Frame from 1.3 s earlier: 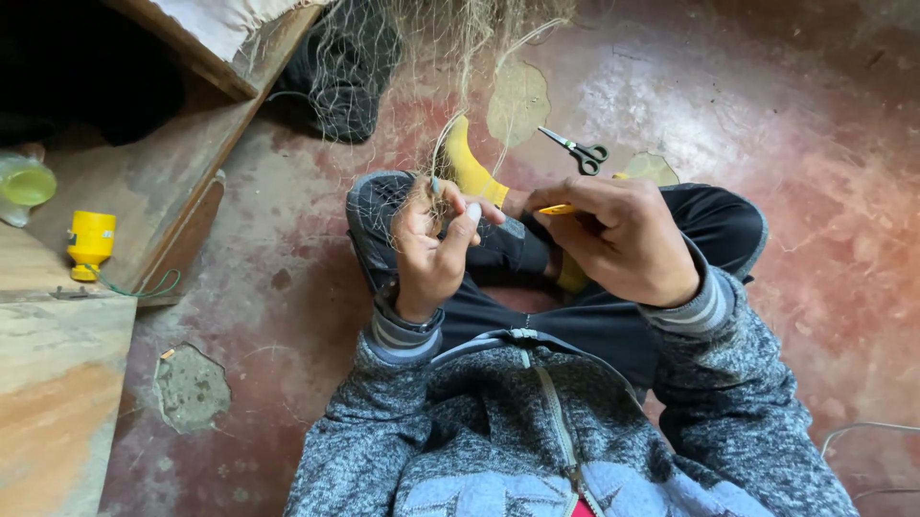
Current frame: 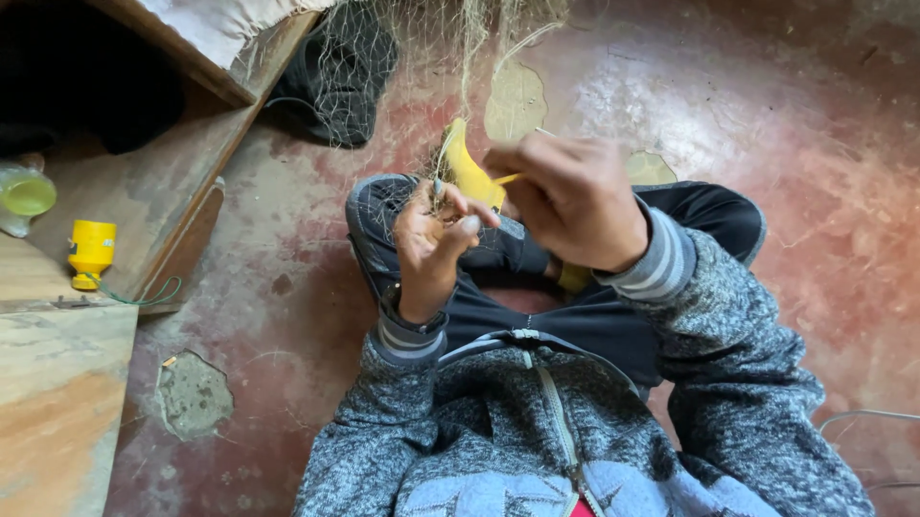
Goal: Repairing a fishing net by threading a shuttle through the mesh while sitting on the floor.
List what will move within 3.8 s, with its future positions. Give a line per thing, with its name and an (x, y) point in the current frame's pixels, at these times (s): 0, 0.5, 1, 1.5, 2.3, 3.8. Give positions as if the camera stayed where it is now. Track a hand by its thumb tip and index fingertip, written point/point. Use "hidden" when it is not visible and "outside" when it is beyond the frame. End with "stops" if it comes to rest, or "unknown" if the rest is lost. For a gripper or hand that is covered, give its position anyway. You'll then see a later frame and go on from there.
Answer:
yellow netting shuttle: (507, 180) (473, 205) (487, 197) (498, 191) (605, 222) (603, 262)
fine mesh fishing net: (420, 96) (430, 94) (438, 88) (439, 88) (440, 95) (441, 74)
left hand: (479, 215)/(463, 218) (487, 199)/(463, 215) (459, 186)/(464, 214) (467, 182)/(476, 219) (471, 186)/(481, 215) (458, 170)/(480, 186)
right hand: (513, 169)/(486, 172) (465, 204)/(456, 205) (535, 165)/(506, 170) (510, 182)/(498, 181) (620, 226)/(613, 218) (598, 255)/(564, 232)

